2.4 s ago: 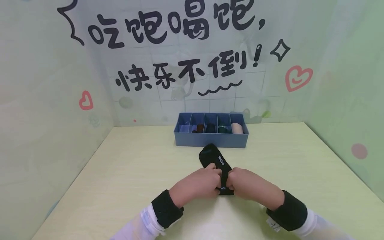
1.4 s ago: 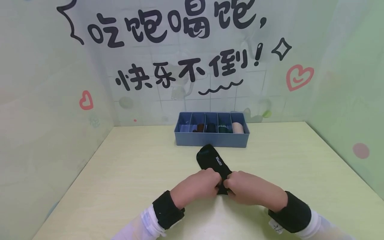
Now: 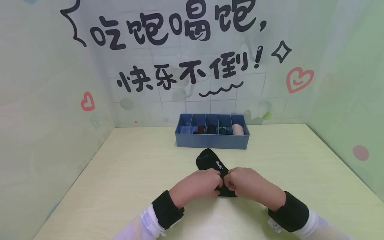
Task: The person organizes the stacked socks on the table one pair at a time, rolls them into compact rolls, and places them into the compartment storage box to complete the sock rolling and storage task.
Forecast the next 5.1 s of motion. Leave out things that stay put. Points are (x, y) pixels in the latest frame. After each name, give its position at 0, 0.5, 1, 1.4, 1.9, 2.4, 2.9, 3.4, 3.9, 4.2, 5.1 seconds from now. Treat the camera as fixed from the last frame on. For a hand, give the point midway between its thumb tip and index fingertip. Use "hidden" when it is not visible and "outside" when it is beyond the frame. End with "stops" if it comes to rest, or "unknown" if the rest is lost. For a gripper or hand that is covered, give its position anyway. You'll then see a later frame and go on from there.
left hand: (213, 190) (212, 187) (213, 188) (214, 186) (213, 185) (213, 186) (211, 190) (210, 190) (210, 188) (212, 186) (210, 183)
right hand: (228, 186) (228, 190) (227, 187) (226, 185) (225, 183) (225, 186) (227, 193) (227, 188) (226, 190) (226, 187) (225, 180)

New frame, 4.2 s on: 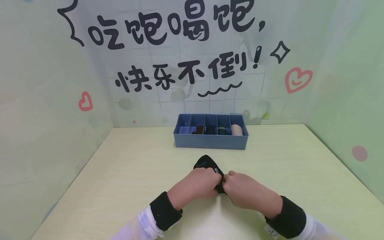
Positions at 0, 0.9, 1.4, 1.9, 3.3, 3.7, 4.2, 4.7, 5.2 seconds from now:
black socks with white lettering: (220, 174) (216, 174) (217, 175) (218, 175) (219, 183) (219, 183) (218, 182) (220, 183) (219, 187)
right hand: (225, 187) (224, 180) (222, 184) (221, 180) (221, 184) (224, 181) (222, 186) stops

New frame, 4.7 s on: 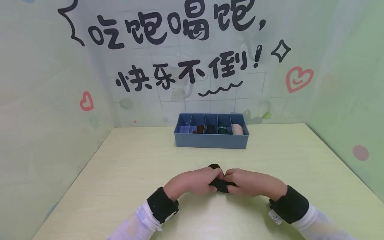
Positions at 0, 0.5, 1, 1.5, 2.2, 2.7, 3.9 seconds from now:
black socks with white lettering: (221, 183) (219, 187) (221, 191) (217, 188) (219, 186) (219, 183) hidden

